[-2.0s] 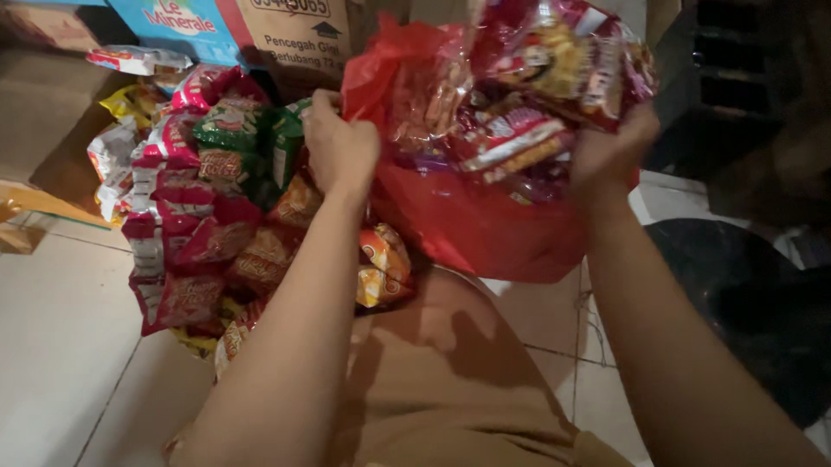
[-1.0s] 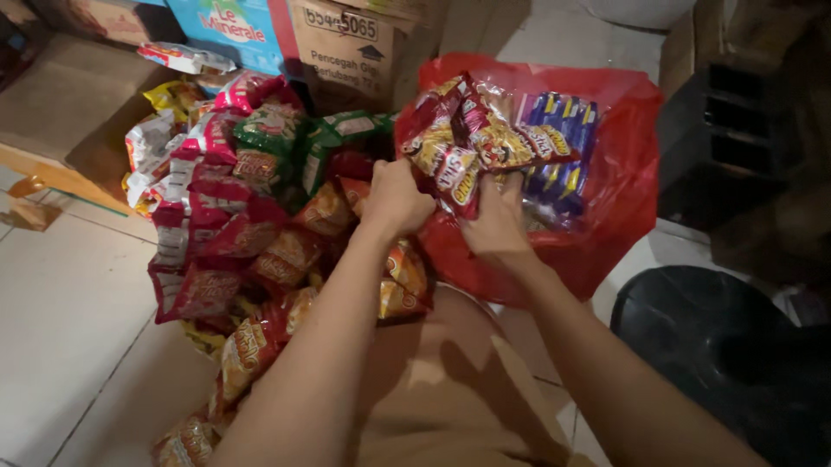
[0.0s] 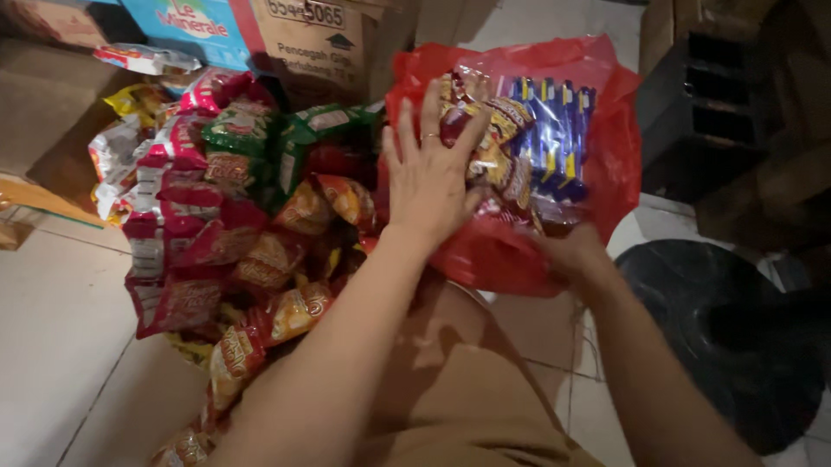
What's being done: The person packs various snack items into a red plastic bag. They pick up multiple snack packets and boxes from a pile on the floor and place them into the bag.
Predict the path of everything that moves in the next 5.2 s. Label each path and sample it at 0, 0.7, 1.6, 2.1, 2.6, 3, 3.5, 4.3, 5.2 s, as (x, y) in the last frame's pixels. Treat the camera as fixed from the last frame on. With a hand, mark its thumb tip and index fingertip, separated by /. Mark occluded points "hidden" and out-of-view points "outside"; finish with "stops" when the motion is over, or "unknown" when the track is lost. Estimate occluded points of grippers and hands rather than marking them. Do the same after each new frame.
red plastic bag: (519, 175) (533, 158) (524, 167) (531, 169) (528, 161) (518, 167) (518, 170) (535, 172) (538, 166)
bunch of maroon and yellow snack packets: (487, 145) (532, 139) (585, 173) (615, 215) (614, 201) (598, 217) (598, 217) (606, 219) (581, 202)
pack of blue wafer bars: (556, 136) (556, 136) (556, 136) (556, 136) (571, 118) (560, 128) (514, 110) (548, 120) (548, 120)
left hand: (483, 195)/(482, 107) (531, 201)/(568, 153) (602, 184)/(553, 93) (601, 262)/(610, 191) (597, 233)/(602, 149) (622, 173)/(614, 154) (558, 168)/(564, 140) (585, 213)/(592, 196) (473, 213)/(454, 201)
right hand: (520, 229)/(532, 221) (638, 210)/(684, 192) (673, 186)/(689, 180) (715, 179)/(710, 173) (738, 187)/(738, 174) (672, 156)/(672, 153) (715, 148)/(702, 152) (711, 137)/(720, 125) (479, 233)/(465, 225)

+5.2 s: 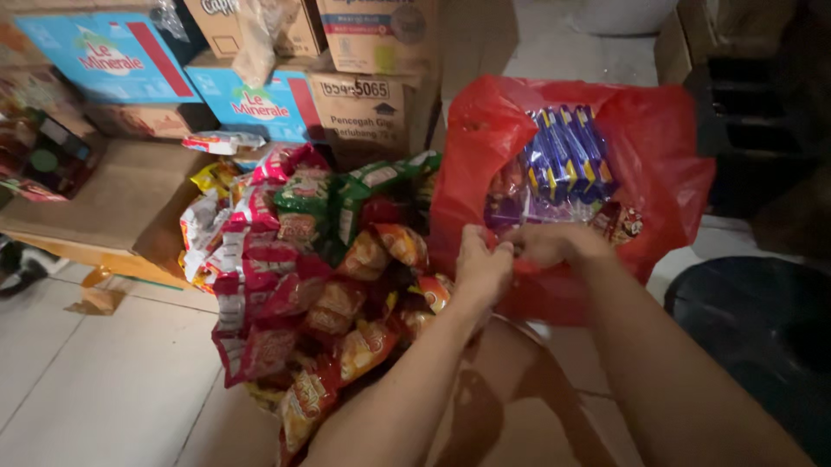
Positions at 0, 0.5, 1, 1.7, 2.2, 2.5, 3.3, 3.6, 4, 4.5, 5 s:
red plastic bag: (565, 195) (567, 189) (548, 207) (580, 190) (594, 169) (575, 200) (565, 161) stops
strip of pink snack packets: (260, 259) (260, 259) (260, 259) (260, 259) (260, 259) (260, 259) (260, 259) (225, 291) (239, 280) (263, 283) (292, 251)
strip of green snack packets: (335, 197) (335, 197) (335, 197) (335, 197) (335, 197) (335, 197) (335, 197) (335, 197) (335, 197) (335, 197) (290, 259)
left hand: (507, 240)/(488, 231) (513, 191)/(482, 177) (530, 176)/(507, 125) outside outside (504, 38)/(503, 37) (342, 222)/(332, 221) (306, 290)/(273, 295) (280, 305)/(256, 298) (236, 289)/(204, 300) (300, 239)/(276, 230)
right hand: (515, 261)/(500, 255) (518, 235)/(512, 231) (588, 171)/(636, 143) (790, 8)/(777, 15) outside/(786, 5) (728, 51)/(706, 77) (359, 192)/(360, 163) (312, 255)/(313, 237) (283, 290)/(290, 248) (302, 272)/(306, 229) (215, 234)/(212, 220)

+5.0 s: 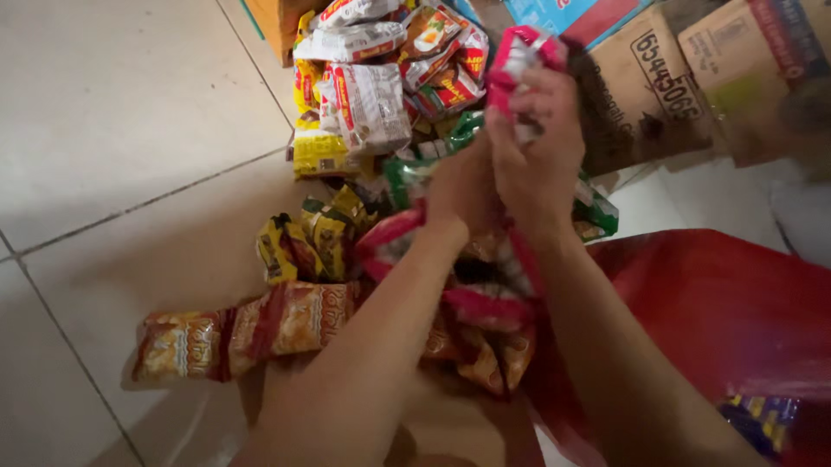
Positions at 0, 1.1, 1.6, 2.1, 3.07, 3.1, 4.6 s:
strip of pink snack packets: (500, 195) (534, 222) stops
strip of green snack packets: (448, 162) (448, 117) (511, 118) (490, 109) outside stops
yellow noodle packet: (325, 153) (281, 139) (453, 112) (437, 120) (464, 165) (465, 168) hidden
white noodle packet: (366, 108) (321, 98) (389, 121) (389, 121) (389, 121) (389, 121) hidden
left hand: (501, 176)/(488, 136) (269, 131)/(285, 131) (439, 173)/(438, 138) (374, 180)/(374, 188) (363, 171)/(360, 168) (363, 172)/(360, 170) unknown
right hand: (493, 110)/(516, 97) (406, 156)/(419, 132) (429, 118)/(474, 80) (436, 177)/(441, 146) (457, 229)/(452, 204) (456, 231)/(454, 207) (610, 249)/(647, 191)

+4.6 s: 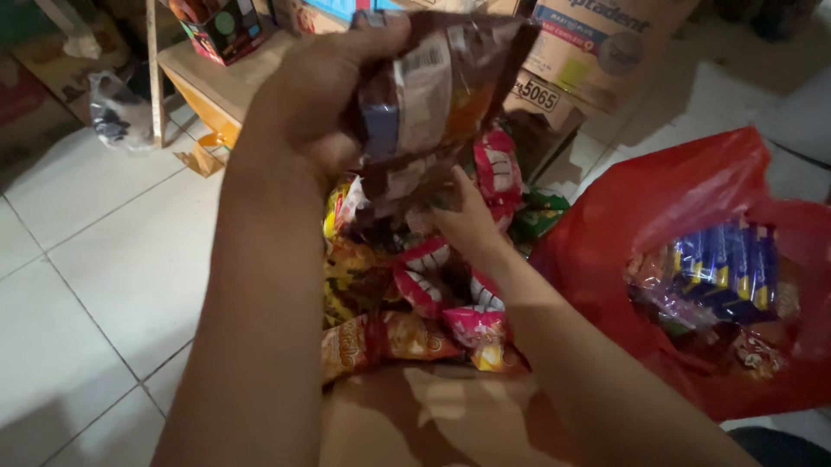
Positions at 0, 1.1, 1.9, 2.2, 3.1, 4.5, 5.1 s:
strip of brown and gold sachets: (422, 110) (402, 73) (383, 170) (384, 118) (398, 195) (760, 188) outside
left hand: (395, 24)/(413, 24) (328, 116)/(349, 126) (391, 115)/(367, 96) (410, 79)/outside (344, 153)/(386, 143) outside outside
right hand: (426, 202)/(430, 164) outside (448, 126)/(440, 73) (418, 168)/(438, 121) (544, 106)/(453, 112) (705, 213)/outside outside

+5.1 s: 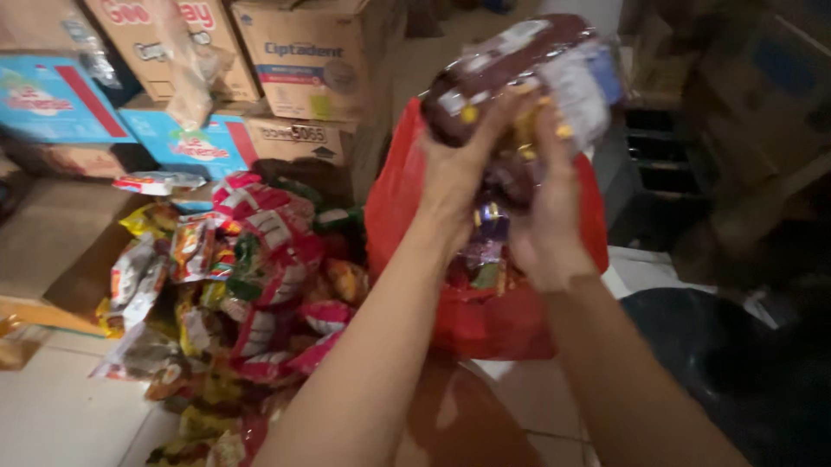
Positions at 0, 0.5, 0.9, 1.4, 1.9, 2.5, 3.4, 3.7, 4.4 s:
red plastic bag: (487, 259) (487, 259) (494, 239) (490, 242) (489, 252) (497, 271) (528, 216) stops
strip of brown and gold sachets: (522, 91) (467, 114) (523, 148) (568, 200) (580, 205) (579, 239) (576, 222) stops
left hand: (506, 111)/(442, 114) (495, 103)/(401, 97) (556, 156)/(463, 126) (597, 211)/(530, 192) (589, 227)/(566, 209) (587, 272)/(583, 259) (272, 244)/(262, 232) (206, 343)/(195, 341) (258, 368)/(257, 363)
right hand: (551, 114)/(520, 109) (531, 178)/(621, 122) (662, 148)/(646, 147) (639, 124)/(605, 156) (669, 108)/(612, 129) (582, 160)/(581, 179) (306, 236)/(310, 225) (211, 326)/(214, 318) (212, 367)/(208, 357)

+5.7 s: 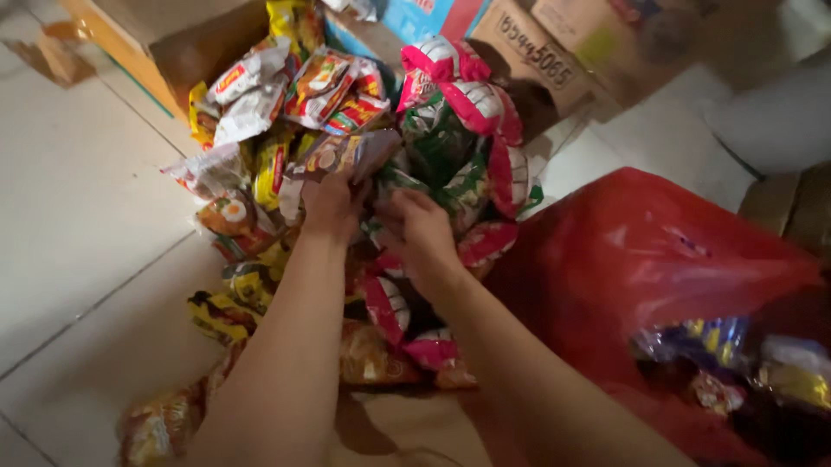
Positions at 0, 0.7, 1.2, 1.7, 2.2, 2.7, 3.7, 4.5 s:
strip of brown Energen sachets: (340, 162) outside (496, 217) (519, 306) outside outside (651, 341) hidden
right hand: (400, 194)/(389, 190) (492, 240)/(546, 139) (519, 366)/(522, 293) (808, 260)/(691, 201) unknown

